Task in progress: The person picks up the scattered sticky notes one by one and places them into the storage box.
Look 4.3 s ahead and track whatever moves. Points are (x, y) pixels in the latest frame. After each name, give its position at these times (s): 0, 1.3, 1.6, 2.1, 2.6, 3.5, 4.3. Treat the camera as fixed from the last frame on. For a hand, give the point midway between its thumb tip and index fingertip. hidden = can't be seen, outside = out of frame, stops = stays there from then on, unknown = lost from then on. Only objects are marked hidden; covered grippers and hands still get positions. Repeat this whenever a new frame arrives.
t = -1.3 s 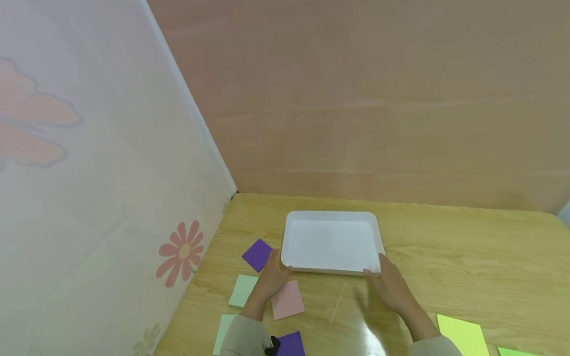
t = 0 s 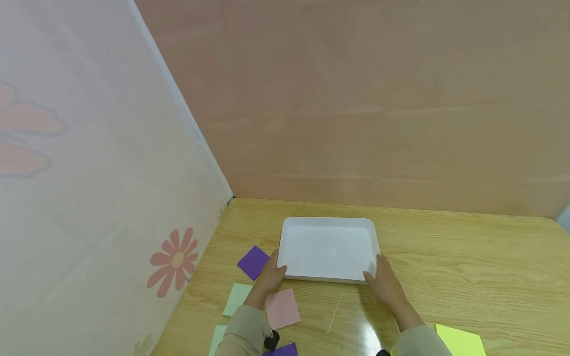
white plastic tray: (329, 249) (348, 270) (352, 276) (356, 285) (357, 295) (361, 308) (362, 309)
left hand: (284, 260) (295, 280) (298, 286) (301, 295) (300, 307) (300, 312) (301, 314)
right hand: (379, 268) (400, 301) (406, 309) (412, 320) (417, 333) (428, 352) outside

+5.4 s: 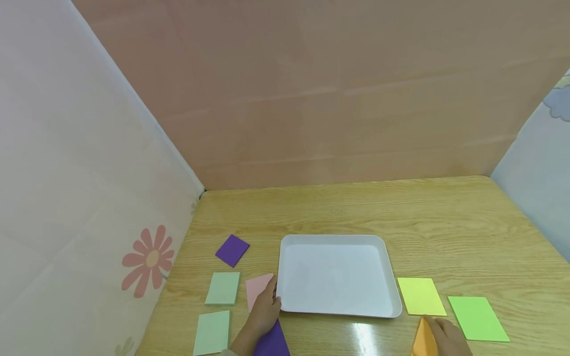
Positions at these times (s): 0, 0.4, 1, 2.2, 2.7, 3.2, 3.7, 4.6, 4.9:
orange sticky note pad: (426, 340) (423, 340) (416, 337) (402, 310) (382, 287) (366, 277) (361, 273) stops
left hand: (282, 291) (282, 290) (283, 290) (283, 290) (284, 283) (286, 272) (285, 273) stops
right hand: (425, 352) (423, 346) (419, 337) (404, 305) (383, 286) (369, 276) (363, 274) stops

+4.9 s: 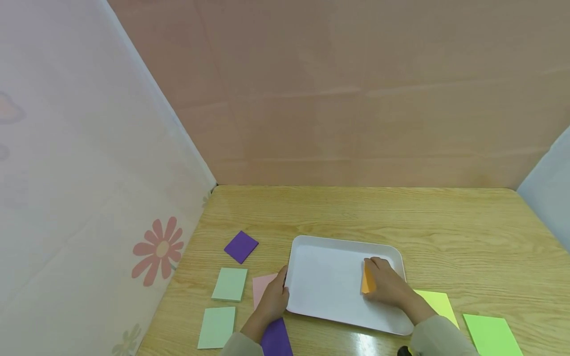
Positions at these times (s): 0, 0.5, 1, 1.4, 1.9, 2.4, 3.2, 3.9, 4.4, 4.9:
right hand: (372, 281) (370, 278) (369, 278) (368, 276) (370, 276) (376, 275) (398, 276) (418, 290) (423, 301) (429, 316)

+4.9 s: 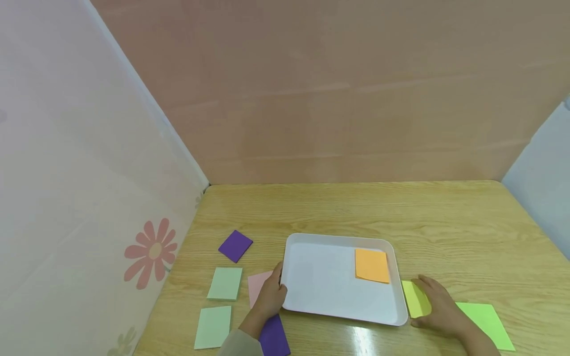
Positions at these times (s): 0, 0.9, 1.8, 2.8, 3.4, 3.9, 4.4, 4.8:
yellow sticky note pad: (419, 299) (420, 298) (421, 295) (421, 280) (414, 267) (410, 259) (383, 260) (369, 263)
right hand: (422, 306) (425, 303) (428, 300) (427, 284) (418, 275) (416, 263) (386, 270) (374, 270)

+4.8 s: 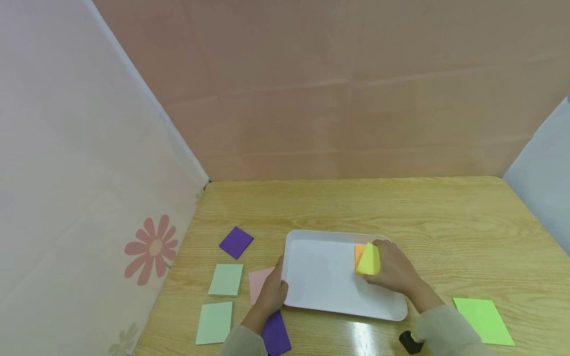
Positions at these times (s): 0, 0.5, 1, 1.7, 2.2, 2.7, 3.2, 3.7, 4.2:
right hand: (374, 267) (369, 269) (366, 268) (369, 263) (370, 265) (369, 266) (376, 266) (391, 264) (407, 265)

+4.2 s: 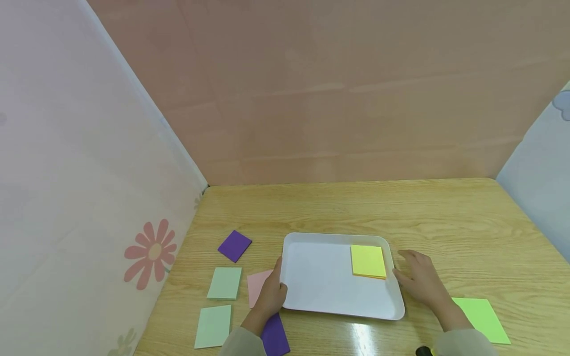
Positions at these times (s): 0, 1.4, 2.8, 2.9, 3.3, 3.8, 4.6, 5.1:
neon green sticky note pad: (482, 318) (477, 319) (457, 302) (454, 299) (436, 283) (423, 276) (399, 262) (377, 258)
right hand: (404, 265) (457, 295) (466, 302) (462, 299) (444, 284) (429, 277) (403, 263) (382, 258)

